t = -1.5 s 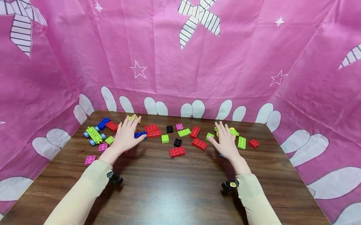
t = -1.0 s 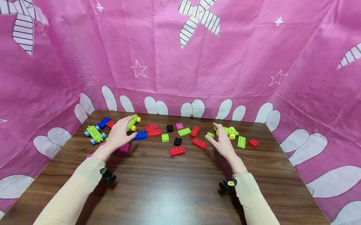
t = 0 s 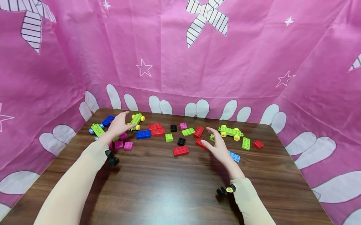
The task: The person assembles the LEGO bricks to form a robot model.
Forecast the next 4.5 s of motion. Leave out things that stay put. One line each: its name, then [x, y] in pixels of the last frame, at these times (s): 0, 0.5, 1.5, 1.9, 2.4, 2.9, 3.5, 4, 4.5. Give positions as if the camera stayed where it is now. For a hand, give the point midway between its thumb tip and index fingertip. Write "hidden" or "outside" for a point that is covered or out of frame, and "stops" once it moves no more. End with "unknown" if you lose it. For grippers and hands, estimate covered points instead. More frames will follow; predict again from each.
lime car base with yellow wheels: [136, 121] [136, 121] [137, 119] [136, 116] [141, 113] [157, 117] [180, 144] [184, 164] [183, 174]
left hand: [133, 119] [137, 119] [137, 119] [136, 116] [141, 113] [158, 118] [181, 146] [186, 166] [186, 176]
right hand: [208, 135] [206, 137] [205, 138] [205, 138] [203, 138] [201, 141] [199, 146] [197, 161] [196, 172]

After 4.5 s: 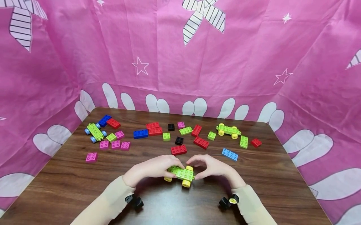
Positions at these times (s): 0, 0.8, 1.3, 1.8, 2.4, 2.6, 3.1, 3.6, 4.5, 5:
left hand: [184, 175] [183, 178] [178, 173] [172, 176] [174, 174] [175, 172] [176, 166] [177, 165] [180, 169] [180, 173]
right hand: [194, 172] [194, 179] [193, 175] [187, 172] stops

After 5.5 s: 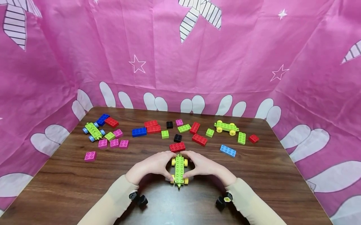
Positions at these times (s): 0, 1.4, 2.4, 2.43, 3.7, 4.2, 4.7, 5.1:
pink square brick: [179, 122] [179, 122] [179, 122] [179, 122] [183, 132] [184, 146] [182, 157] [181, 160]
right hand: [184, 165] [183, 122] [181, 122] [182, 122] [185, 133] [185, 149] [184, 160] [181, 163]

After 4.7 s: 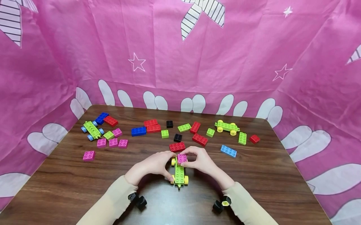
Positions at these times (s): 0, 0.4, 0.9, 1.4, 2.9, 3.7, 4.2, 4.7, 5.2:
right hand: [184, 161] [181, 164] [181, 165] [182, 164] [181, 165] [181, 165] [183, 163] [188, 146] [188, 133]

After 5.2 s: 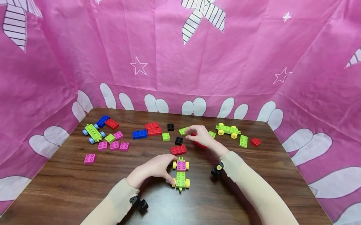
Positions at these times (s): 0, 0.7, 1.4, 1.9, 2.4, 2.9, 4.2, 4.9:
right hand: [189, 135] [186, 131] [186, 131] stops

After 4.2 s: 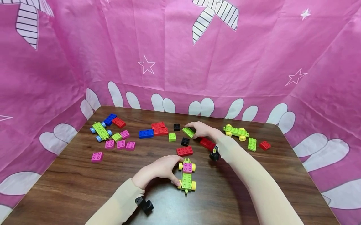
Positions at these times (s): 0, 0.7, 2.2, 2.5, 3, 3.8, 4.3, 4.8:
lime rectangular brick: [189, 132] [188, 132] [194, 137] [193, 146] [191, 161] [188, 167] stops
right hand: [192, 133] [190, 133] [195, 138] [193, 147] [191, 164] [188, 169] stops

